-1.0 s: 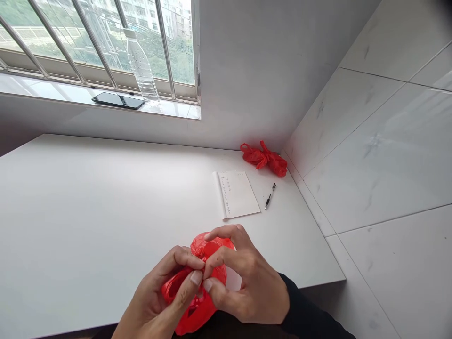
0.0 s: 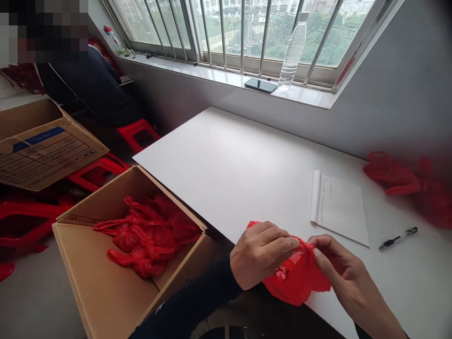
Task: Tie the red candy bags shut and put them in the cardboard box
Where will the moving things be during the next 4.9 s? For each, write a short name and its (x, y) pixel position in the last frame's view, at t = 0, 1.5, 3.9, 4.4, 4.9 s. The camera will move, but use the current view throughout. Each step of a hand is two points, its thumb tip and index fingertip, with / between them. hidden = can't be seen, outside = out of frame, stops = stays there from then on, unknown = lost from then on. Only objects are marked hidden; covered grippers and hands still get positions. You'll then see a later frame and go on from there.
red plastic candy bag: (297, 271) (283, 237) hidden hidden hidden
red plastic candy bag: (392, 176) (392, 176) (392, 176) (392, 176) (360, 162)
left hand: (297, 254)/(302, 248) (260, 226)/(266, 213) unknown
right hand: (313, 254)/(306, 251) (312, 227)/(294, 224) (336, 237)/(333, 234) (392, 165)/(392, 165) (369, 178)/(360, 167)

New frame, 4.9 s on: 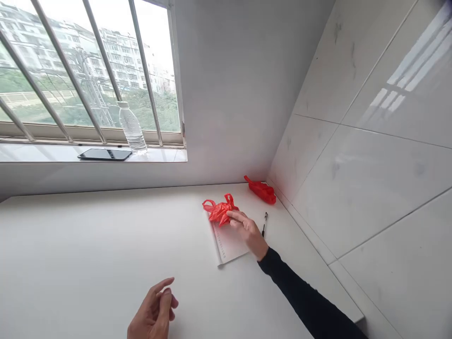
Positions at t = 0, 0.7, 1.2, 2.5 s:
red plastic candy bag: (222, 212) (211, 270) (220, 303) outside
left hand: (172, 288)/(172, 282) (175, 308)/(169, 289) (203, 318)/(204, 291) (190, 334)/(185, 336)
right hand: (231, 222)/(225, 214) (233, 291)/(230, 280) (248, 288)/(241, 290) (252, 298)/(248, 298)

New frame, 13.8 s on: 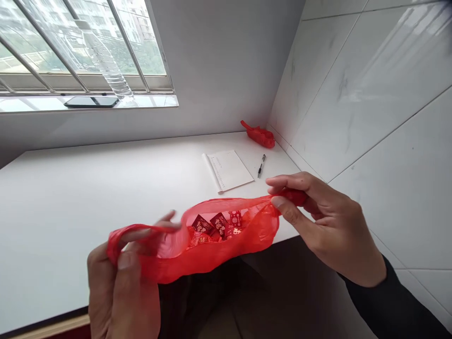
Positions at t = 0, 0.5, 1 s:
red plastic candy bag: (215, 237) (223, 271) (219, 272)
left hand: (136, 248)/(146, 237) (227, 246)/(230, 271) (205, 242)/(212, 234)
right hand: (278, 204)/(268, 185) (234, 259)/(197, 240) (213, 258)/(209, 244)

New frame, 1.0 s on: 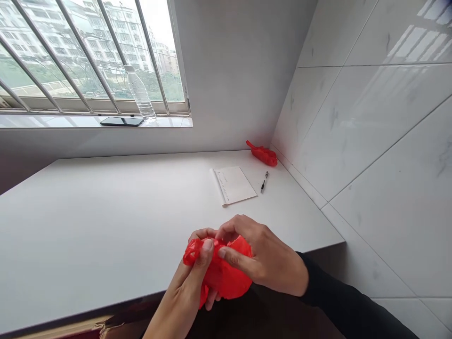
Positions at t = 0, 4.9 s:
red plastic candy bag: (264, 155) (253, 147)
right hand: (221, 256)/(218, 244) (252, 156)/(250, 152)

